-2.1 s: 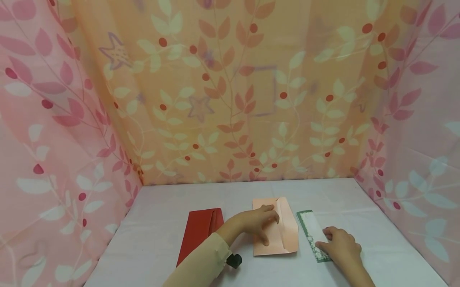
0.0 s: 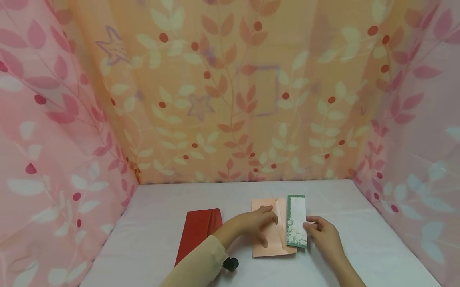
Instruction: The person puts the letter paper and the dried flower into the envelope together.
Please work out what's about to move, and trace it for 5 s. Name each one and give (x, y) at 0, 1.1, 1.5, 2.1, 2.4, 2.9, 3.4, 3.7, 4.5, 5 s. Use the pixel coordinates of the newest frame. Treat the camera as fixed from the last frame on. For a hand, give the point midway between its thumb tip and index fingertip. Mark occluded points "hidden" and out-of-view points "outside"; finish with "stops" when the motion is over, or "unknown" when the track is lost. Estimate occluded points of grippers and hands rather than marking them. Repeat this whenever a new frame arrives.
green-bordered floral letter paper: (296, 221) (287, 226) (284, 226) (281, 226) (281, 226) (280, 227) (278, 225) hidden hidden hidden
right hand: (306, 223) (296, 223) (291, 224) (284, 224) (282, 226) (281, 228) (277, 230) stops

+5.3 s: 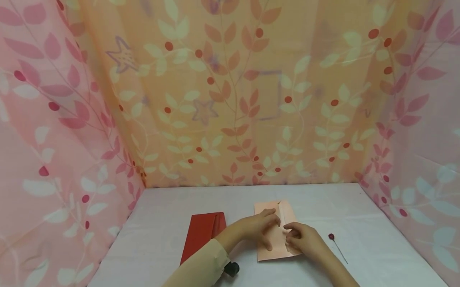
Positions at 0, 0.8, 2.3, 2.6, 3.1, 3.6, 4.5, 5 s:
dried red flower with thin stem: (337, 247) hidden (338, 246) (337, 245) (337, 242) (337, 235) (318, 227) (307, 226)
right hand: (285, 235) (307, 237) (335, 247) (335, 247) (338, 245) (338, 237) (318, 228) (306, 225)

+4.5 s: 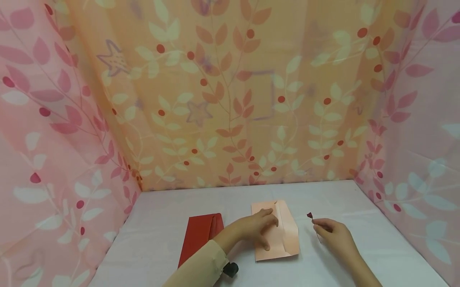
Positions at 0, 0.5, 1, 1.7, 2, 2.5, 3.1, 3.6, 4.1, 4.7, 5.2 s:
dried red flower with thin stem: (314, 225) (303, 224) (290, 222) (280, 224) (278, 225) hidden hidden hidden hidden hidden hidden
right hand: (314, 226) (302, 223) (290, 220) (280, 222) (278, 224) (274, 226) (274, 228) (273, 229) (273, 232) (271, 233) (276, 234)

